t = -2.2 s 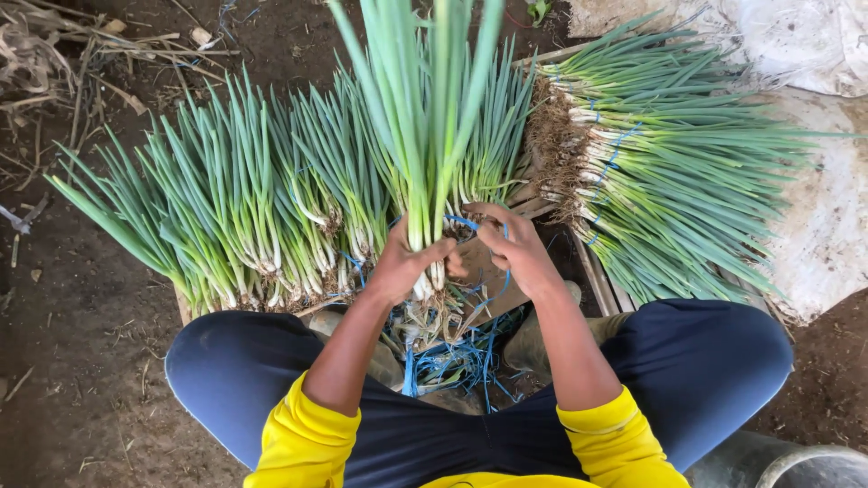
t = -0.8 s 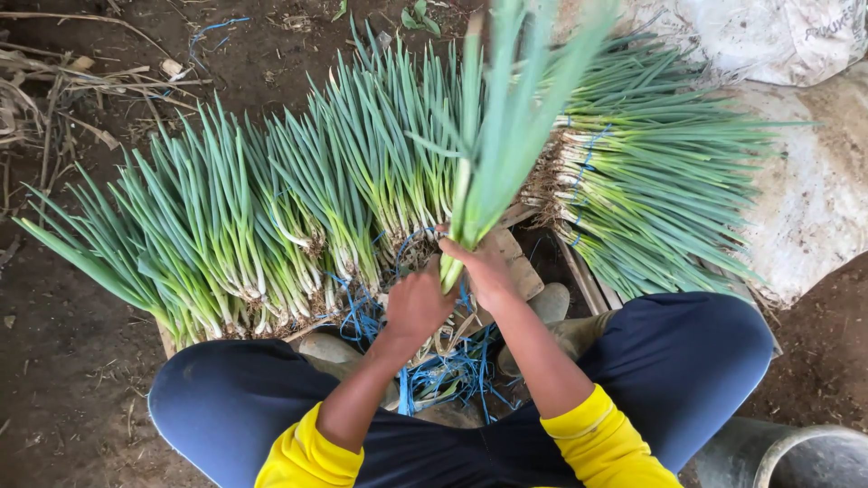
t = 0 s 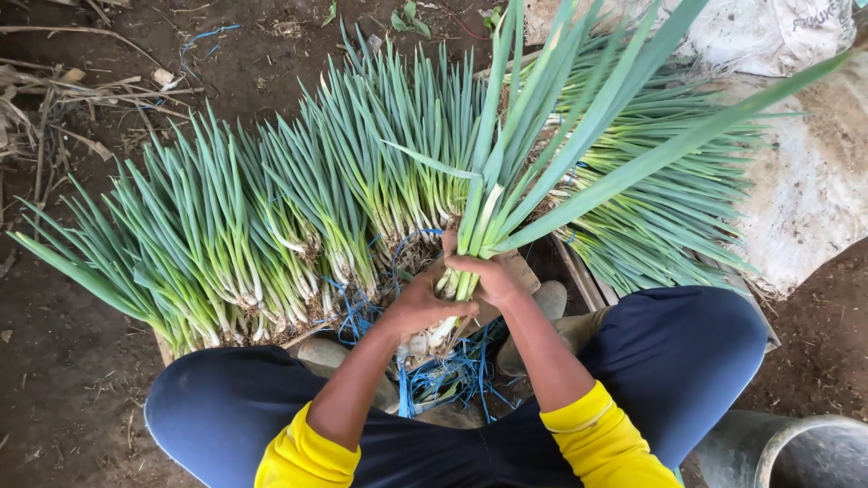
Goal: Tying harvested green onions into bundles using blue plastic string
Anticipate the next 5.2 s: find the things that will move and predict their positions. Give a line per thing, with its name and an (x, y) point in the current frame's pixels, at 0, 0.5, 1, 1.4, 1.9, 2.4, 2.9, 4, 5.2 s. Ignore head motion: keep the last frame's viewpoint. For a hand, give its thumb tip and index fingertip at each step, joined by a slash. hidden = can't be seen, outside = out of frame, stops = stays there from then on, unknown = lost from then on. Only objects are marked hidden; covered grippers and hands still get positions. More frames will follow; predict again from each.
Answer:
bunch of green onions: (494, 203) (443, 191) (450, 201) (452, 207) (448, 213) (399, 180) (433, 183) (393, 186) (376, 182)
blue plastic string: hidden hidden hidden (534, 178) hidden hidden hidden hidden (484, 270)
left hand: (479, 305)/(464, 266) (450, 286)/(435, 274) (446, 296)/(431, 276) (453, 302)/(438, 288) (448, 300)/(444, 294) (418, 259)/(394, 256) (440, 274)/(415, 252) (431, 251)/(414, 239) (421, 261)/(393, 234)
right hand: (449, 263)/(460, 262) (482, 216)/(491, 227) (467, 214)/(461, 202) (471, 210)/(468, 213) (467, 189)/(472, 185) (488, 240)/(474, 212) (413, 263)/(449, 277) (442, 279)/(451, 286) (456, 233)/(444, 235)

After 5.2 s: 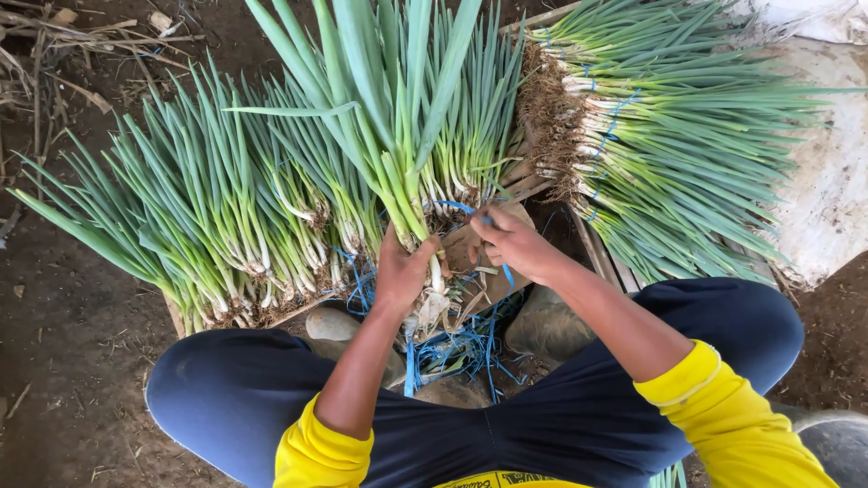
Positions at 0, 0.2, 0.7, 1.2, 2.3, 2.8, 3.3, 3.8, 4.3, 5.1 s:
bunch of green onions: (391, 163) (398, 166) (429, 168) (474, 177) (440, 163) (497, 192) (495, 195) (500, 197) (504, 199) (522, 215)
blue plastic string: (502, 260) (502, 264) (504, 269) (499, 280) (494, 268) hidden hidden hidden hidden hidden
left hand: (436, 248)/(407, 218) (446, 248)/(417, 217) (463, 259)/(447, 236) (466, 262)/(457, 245) (457, 258)/(454, 253) (480, 289)/(448, 216) (484, 294)/(453, 213) (487, 301)/(460, 217) (490, 305)/(457, 216) (503, 295)/(467, 205)
right hand: (473, 220)/(461, 222) (486, 222)/(462, 225) (477, 234)/(467, 235) (473, 237)/(462, 235) (465, 246)/(464, 240) (469, 251)/(465, 236) (477, 257)/(467, 240) (470, 257)/(461, 238) (467, 260)/(458, 239) (467, 257)/(458, 232)

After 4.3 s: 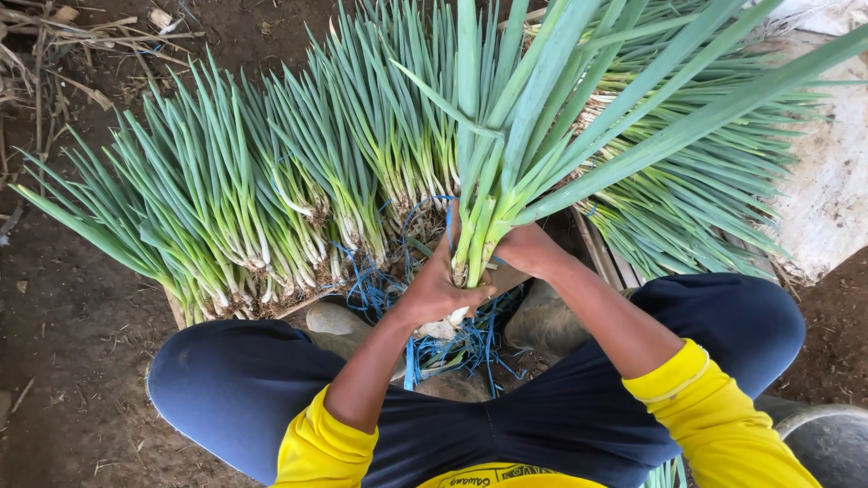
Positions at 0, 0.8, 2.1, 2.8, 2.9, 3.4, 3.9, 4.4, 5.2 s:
bunch of green onions: (505, 190) (522, 206) (436, 162) (441, 151) (443, 150) (440, 167) (442, 168) (448, 173) (454, 176)
blue plastic string: hidden hidden (472, 229) (476, 224) (479, 224) (470, 234) (463, 244) (451, 242) (444, 240)
left hand: (491, 297)/(457, 207) (504, 287)/(468, 197) (465, 246)/(449, 229) (460, 238)/(449, 228) (458, 239)/(460, 230) (466, 231)/(437, 239) (452, 227)/(438, 240) (443, 240)/(432, 241) (437, 243)/(434, 243)
right hand: (467, 253)/(459, 231) (467, 249)/(459, 224) (472, 237)/(469, 236) (466, 221)/(469, 219) (472, 220)/(477, 221) (460, 232)/(455, 227) (450, 240)/(450, 236) stops

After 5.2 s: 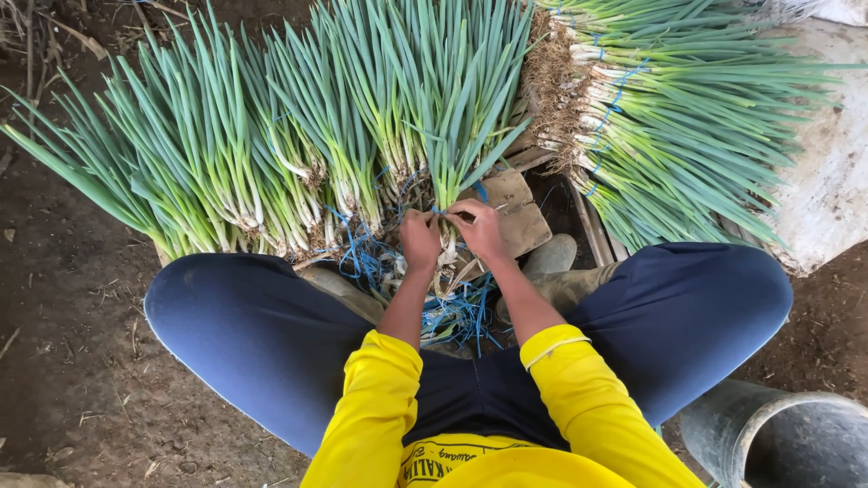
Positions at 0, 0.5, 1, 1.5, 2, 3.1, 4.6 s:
left hand: (433, 216)/(429, 216) (432, 219)/(433, 215) (431, 221)/(434, 218) (435, 221)/(440, 221) (440, 220)/(441, 222) (441, 225)/(448, 212) (447, 215)/(452, 211)

